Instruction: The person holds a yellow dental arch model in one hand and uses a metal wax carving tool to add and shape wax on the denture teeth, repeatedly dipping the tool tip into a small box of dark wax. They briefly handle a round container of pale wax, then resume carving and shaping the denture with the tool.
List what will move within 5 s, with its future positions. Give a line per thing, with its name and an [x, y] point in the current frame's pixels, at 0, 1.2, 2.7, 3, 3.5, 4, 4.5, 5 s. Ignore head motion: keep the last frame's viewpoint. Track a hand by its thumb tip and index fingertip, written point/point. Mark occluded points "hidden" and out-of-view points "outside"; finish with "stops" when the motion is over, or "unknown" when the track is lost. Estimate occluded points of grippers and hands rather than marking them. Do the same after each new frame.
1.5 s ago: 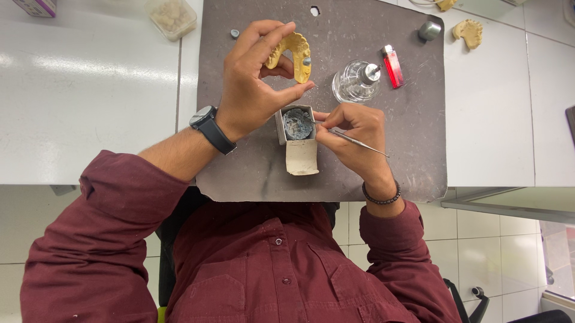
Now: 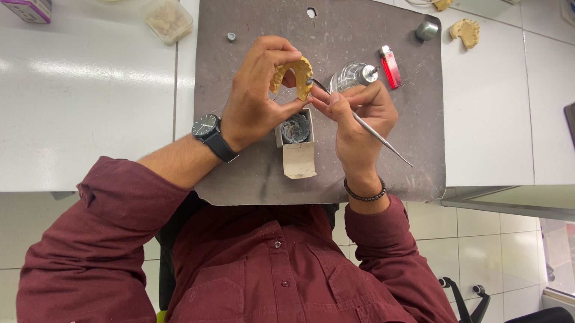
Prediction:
yellow dental arch model with blue wax tooth: [296, 74] [297, 73] [286, 57] [277, 45] [270, 33] [272, 38] [270, 39] [275, 43]
metal wax carving tool: [361, 122] [358, 123] [426, 114] [412, 114] [408, 104] [404, 108] [405, 113] [410, 111]
left hand: [311, 96]/[301, 57] [311, 97]/[300, 58] [301, 85]/[290, 29] [291, 74]/[280, 19] [287, 62]/[272, 5] [286, 68]/[276, 8] [284, 69]/[273, 11] [288, 72]/[278, 15]
right hand: [337, 91]/[349, 103] [333, 94]/[344, 103] [420, 79]/[425, 88] [411, 79]/[416, 87] [408, 69]/[413, 77] [404, 73]/[410, 80] [405, 78]/[411, 86] [410, 75]/[416, 84]

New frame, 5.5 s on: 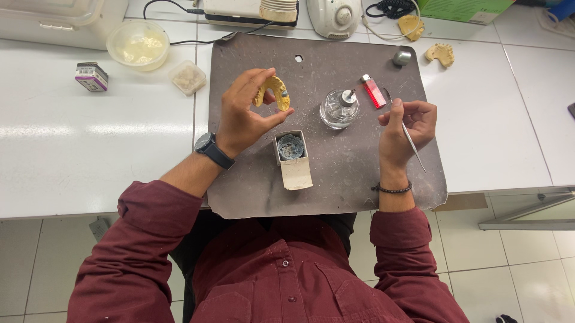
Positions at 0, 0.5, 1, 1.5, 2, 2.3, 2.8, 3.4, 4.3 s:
yellow dental arch model with blue wax tooth: [274, 90] [276, 91] [273, 85] [259, 104] [269, 107] [276, 93] [271, 85] [272, 86] [276, 87]
metal wax carving tool: [405, 130] [406, 130] [406, 131] [406, 131] [408, 131] [408, 130] [388, 128] [379, 126] [360, 143]
left hand: [291, 112]/[276, 70] [292, 115]/[278, 71] [290, 110]/[272, 66] [255, 119]/[274, 89] [267, 126]/[278, 85] [285, 108]/[274, 67] [287, 106]/[269, 62] [286, 106]/[270, 63] [289, 106]/[273, 64]
right hand: [399, 99]/[405, 106] [400, 99]/[405, 106] [400, 99]/[405, 106] [400, 100]/[406, 106] [401, 101]/[407, 107] [405, 100]/[411, 109] [378, 107]/[384, 111] [368, 109]/[374, 111] [337, 135]/[343, 130]

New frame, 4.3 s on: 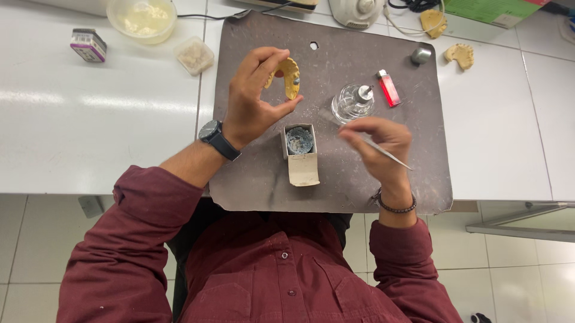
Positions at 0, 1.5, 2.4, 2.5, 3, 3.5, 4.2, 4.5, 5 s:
yellow dental arch model with blue wax tooth: [287, 75] [296, 78] [302, 98] [302, 97] [303, 98] [302, 98] [302, 99] [302, 98] [297, 95]
metal wax carving tool: [368, 142] [401, 130] [358, 124] [359, 125] [358, 127] [355, 127] [355, 128] [357, 130] [364, 131]
left hand: [299, 97]/[288, 51] [302, 98]/[298, 56] [302, 115]/[313, 77] [303, 113]/[313, 76] [303, 115]/[313, 77] [303, 115]/[312, 76] [303, 116]/[311, 75] [305, 116]/[310, 74] [303, 114]/[298, 71]
right hand: [345, 131]/[352, 127] [363, 117]/[366, 111] [331, 106]/[345, 114] [330, 105]/[345, 113] [329, 108]/[343, 116] [326, 109]/[341, 117] [326, 109]/[339, 118] [328, 111]/[340, 118] [358, 106]/[337, 102]

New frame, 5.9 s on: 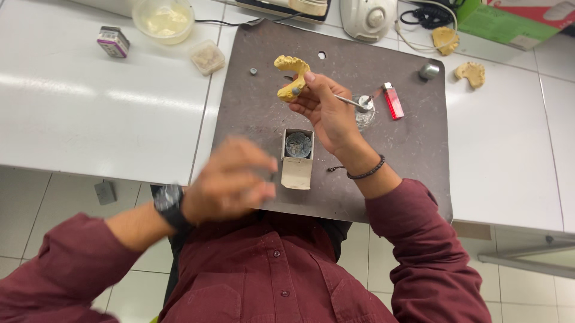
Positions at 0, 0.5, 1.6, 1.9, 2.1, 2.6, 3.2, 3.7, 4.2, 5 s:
yellow dental arch model with blue wax tooth: [294, 76] [287, 70] [286, 73] [287, 75] [288, 75] [289, 77] [289, 78] [287, 81] [288, 88] [289, 73]
metal wax carving tool: [341, 99] [329, 89] [333, 93] [334, 93] [335, 96] [336, 97] [335, 97] [332, 96] [333, 98] [331, 103]
left hand: [267, 194]/[251, 188] [182, 259]/[212, 221] [237, 211]/[242, 190] [242, 205]/[249, 189] [249, 212]/[253, 191] [255, 220]/[254, 188] [254, 203]/[244, 173] [261, 216]/[250, 179] [231, 200]/[250, 186] [287, 63]/[287, 57]
right hand: [312, 76]/[299, 81] [305, 66]/[288, 70] [301, 70]/[286, 71] [305, 71]/[289, 72] [306, 73]/[290, 73] [306, 75]/[290, 76] [306, 74]/[292, 77] [302, 74]/[290, 81] [303, 76]/[290, 84] [309, 82]/[300, 76]

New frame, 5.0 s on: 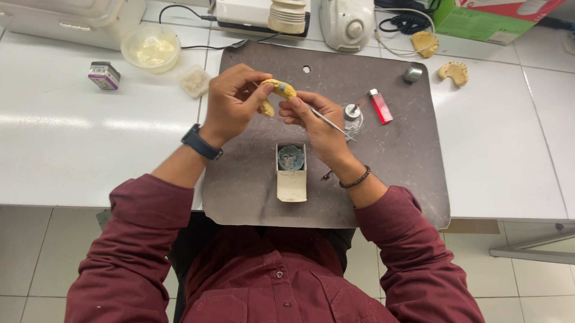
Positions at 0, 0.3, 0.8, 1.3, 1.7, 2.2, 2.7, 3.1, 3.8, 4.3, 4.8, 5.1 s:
yellow dental arch model with blue wax tooth: [277, 92] [288, 98] [287, 102] [286, 109] [285, 112] [278, 104] [282, 110] [281, 109] [283, 109] [282, 106] [285, 105] [287, 106]
metal wax carving tool: [320, 116] [332, 119] [329, 122] [329, 125] [328, 126] [376, 148] [387, 154] [376, 153] [377, 150] [351, 177] [341, 178] [340, 178]
left hand: [273, 84]/[273, 79] [280, 96]/[287, 81] [277, 108]/[286, 88] [284, 134]/[294, 90] [287, 139]/[295, 89] [291, 126]/[282, 81] [293, 131]/[286, 87] [292, 128]/[286, 86] [294, 128]/[288, 84] [293, 125]/[286, 83] [298, 124]/[287, 85] [299, 125]/[290, 83]
right hand: [297, 99]/[289, 94] [305, 100]/[299, 95] [302, 105]/[297, 96] [298, 108]/[295, 93] [296, 111]/[296, 98] [370, 114]/[341, 108] [377, 135]/[385, 140] [366, 135]/[374, 138] [367, 133]/[375, 137] [322, 168]/[332, 170] [316, 167]/[328, 171] [317, 167]/[328, 173]

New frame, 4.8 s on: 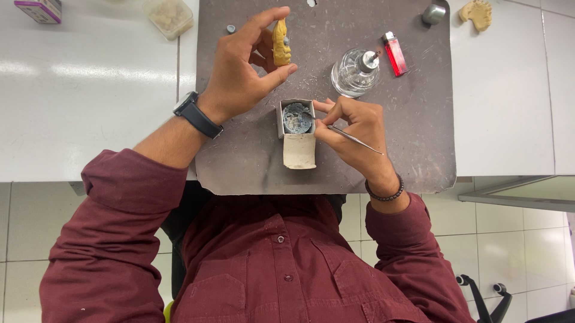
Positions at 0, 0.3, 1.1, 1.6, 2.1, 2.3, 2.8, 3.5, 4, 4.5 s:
yellow dental arch model with blue wax tooth: [281, 43] [283, 44] [291, 57] stops
metal wax carving tool: [342, 133] [341, 132] [357, 95] [345, 101] stops
left hand: [295, 68]/[284, 15] [296, 69]/[288, 12] [306, 82]/[293, 27] stops
right hand: [314, 120]/[328, 125] [315, 120]/[328, 127] [326, 71]/[339, 77] [318, 79]/[330, 84] stops

